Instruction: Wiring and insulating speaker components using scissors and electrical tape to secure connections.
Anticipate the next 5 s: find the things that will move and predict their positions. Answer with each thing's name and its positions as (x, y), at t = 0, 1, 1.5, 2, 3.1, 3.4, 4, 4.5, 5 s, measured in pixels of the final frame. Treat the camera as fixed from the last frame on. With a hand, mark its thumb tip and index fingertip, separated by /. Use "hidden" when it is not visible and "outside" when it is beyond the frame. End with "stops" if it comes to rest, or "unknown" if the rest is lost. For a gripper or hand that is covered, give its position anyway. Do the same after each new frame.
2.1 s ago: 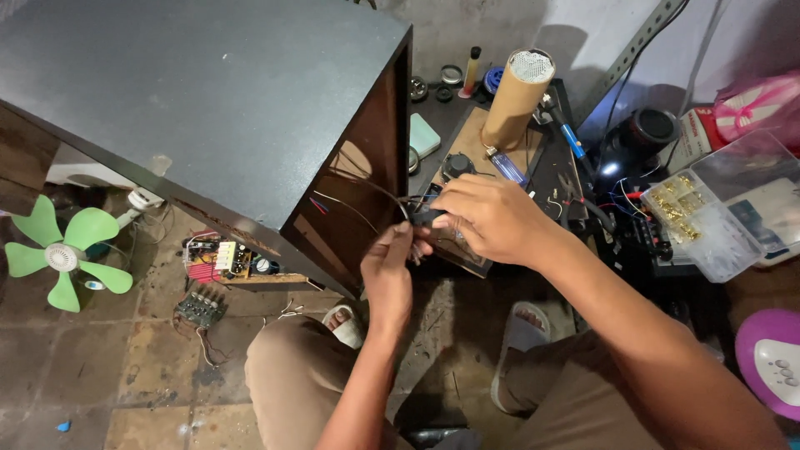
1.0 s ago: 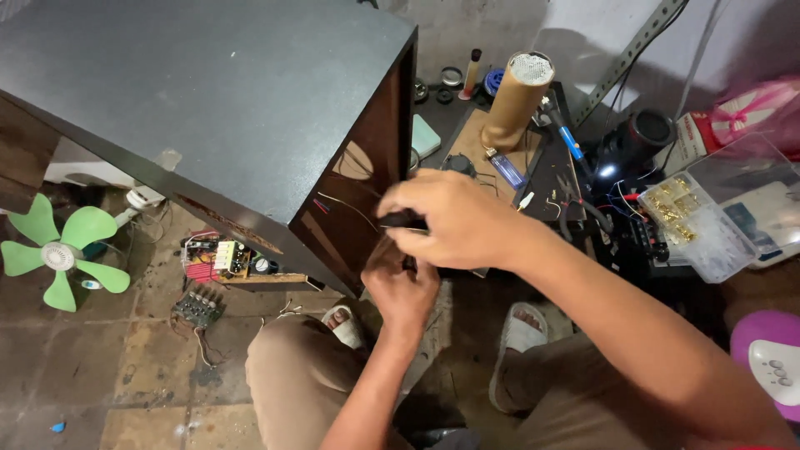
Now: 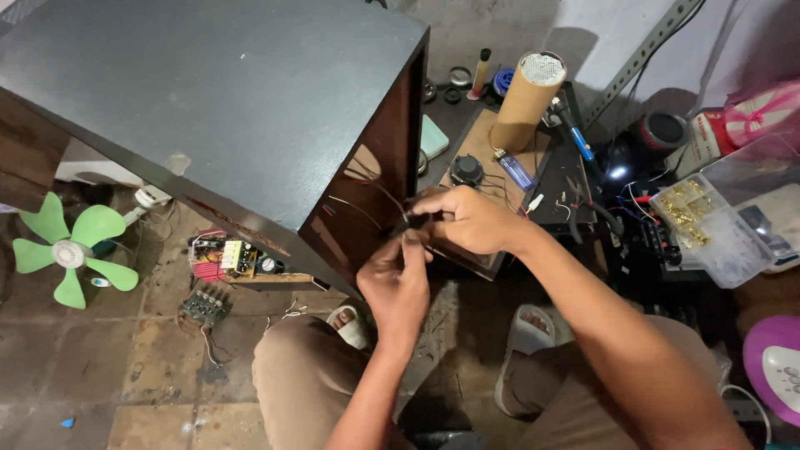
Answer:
black electrical tape roll: (420, 219) (431, 209) (441, 201) (430, 195) (425, 200) (426, 204) (427, 208) (436, 201) (444, 195)
dark speaker cable: (385, 193) (392, 185) stops
left hand: (411, 235)/(432, 260) (385, 210)/(422, 212) (415, 212)/(438, 230) (438, 227)/(456, 216) (413, 218)/(434, 228) (406, 218)/(416, 221) (410, 217)/(413, 221) (394, 213)/(419, 232) (406, 208)/(428, 234)
right hand: (429, 229)/(405, 218) (434, 211)/(428, 200) (453, 194)/(437, 197) (450, 198)/(436, 194) (437, 208)/(425, 202) (426, 218)/(424, 206) (434, 214)/(431, 213) (452, 203)/(440, 201) (463, 196)/(451, 182)

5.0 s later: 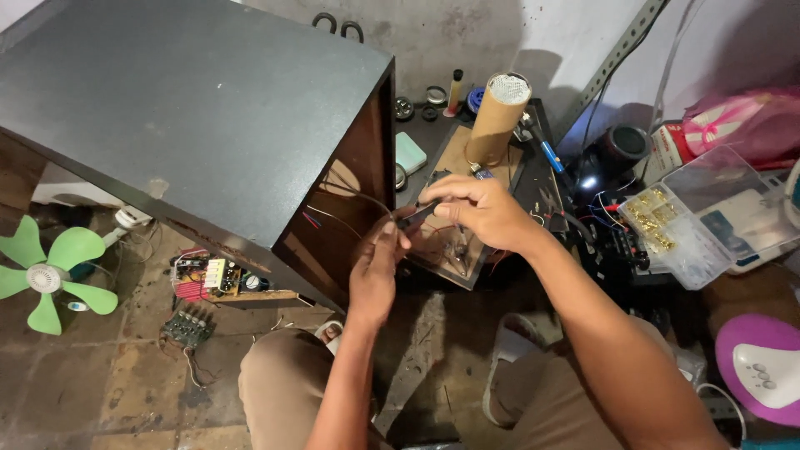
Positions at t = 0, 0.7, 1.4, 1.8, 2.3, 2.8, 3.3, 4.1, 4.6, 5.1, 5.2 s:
black and red cutting pliers: (555, 214) (555, 214) (512, 226) (436, 265) (465, 276) (554, 266) (547, 250) (577, 238) (568, 243) (451, 255) (422, 248)
left hand: (384, 224)/(406, 248) (385, 221)/(414, 220) (380, 223)/(400, 250) (379, 220)/(399, 245) (381, 220)/(399, 242) (377, 220)/(400, 241) (380, 221)/(399, 243) (378, 220)/(396, 246) (382, 217)/(402, 241) (382, 217)/(407, 232) (387, 217)/(406, 232)
right hand: (440, 210)/(427, 197) (544, 244)/(570, 204) (530, 239)/(505, 204) (456, 287)/(433, 252) (477, 270)/(459, 244) (559, 244)/(557, 265) (555, 245)/(552, 260) (572, 239)/(583, 241) (565, 250)/(572, 252) (474, 243)/(465, 251) (436, 247)/(431, 256)

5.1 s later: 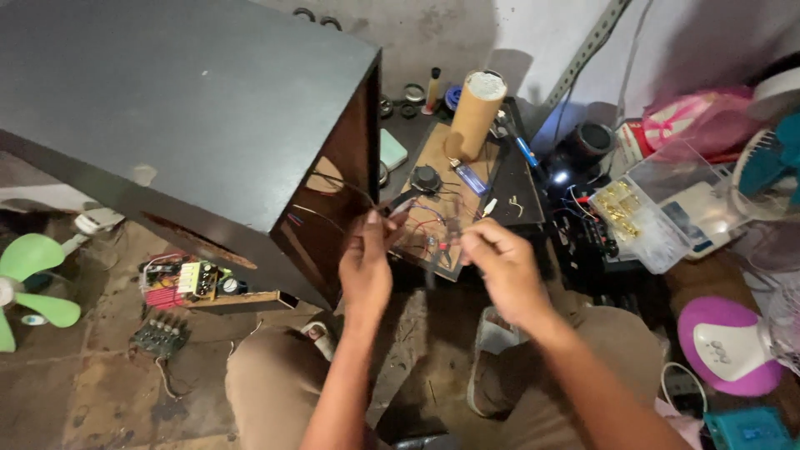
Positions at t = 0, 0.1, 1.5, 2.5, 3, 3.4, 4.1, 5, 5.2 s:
black electrical tape roll: (400, 201) (400, 209) (410, 207) (407, 207) (410, 222) (410, 214) stops
black and red cutting pliers: (444, 247) (418, 240) (418, 256) (414, 250) (443, 252) (426, 266) (410, 255) stops
left hand: (374, 212)/(398, 227) (378, 212)/(397, 227) (397, 220)/(392, 222) (385, 222)/(399, 233) (366, 232)/(398, 244) (371, 229)/(400, 249) (377, 226)/(403, 251) (377, 222)/(403, 257) (381, 221)/(407, 245)
right hand: (464, 238)/(456, 245) (428, 241)/(423, 250) (419, 230)/(418, 229) (404, 274)/(399, 255) (452, 266)/(426, 248) (444, 284)/(420, 273) (418, 267)/(400, 260) (397, 243)/(392, 261) (398, 240)/(395, 259)

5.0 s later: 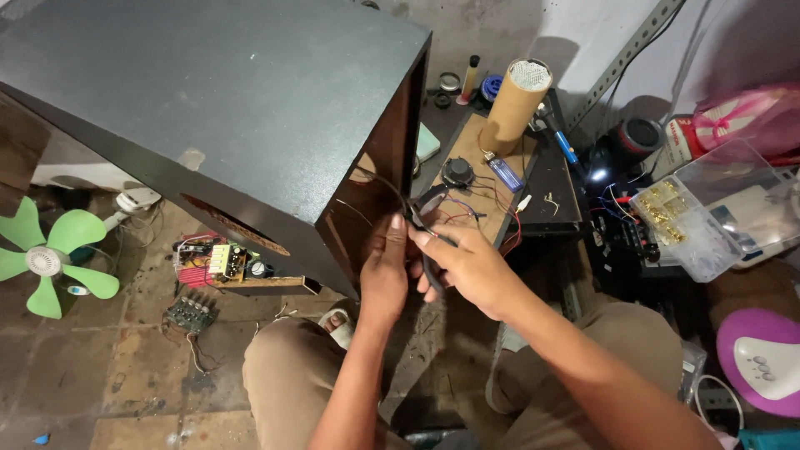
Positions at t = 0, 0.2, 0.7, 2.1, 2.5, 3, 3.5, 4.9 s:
black electrical tape roll: (431, 201) (433, 202) (431, 197) (430, 199) (431, 196) (441, 179) (434, 176) (425, 174)
black and red cutting pliers: (428, 245) (428, 243) (427, 236) (437, 248) (449, 250) (447, 221) (437, 199) (449, 220)
left hand: (399, 213)/(425, 250) (405, 211)/(431, 238) (402, 210)/(421, 235) (410, 216)/(419, 230) (418, 219)/(413, 216) (416, 217)/(414, 215) (408, 214)/(408, 216) (393, 202)/(401, 203)
right hand: (420, 234)/(414, 253) (421, 232)/(417, 251) (423, 233)/(419, 254) (443, 255)/(436, 267) (458, 253)/(453, 266) (454, 224)/(468, 229) (447, 213)/(460, 217) (451, 234)/(452, 246)

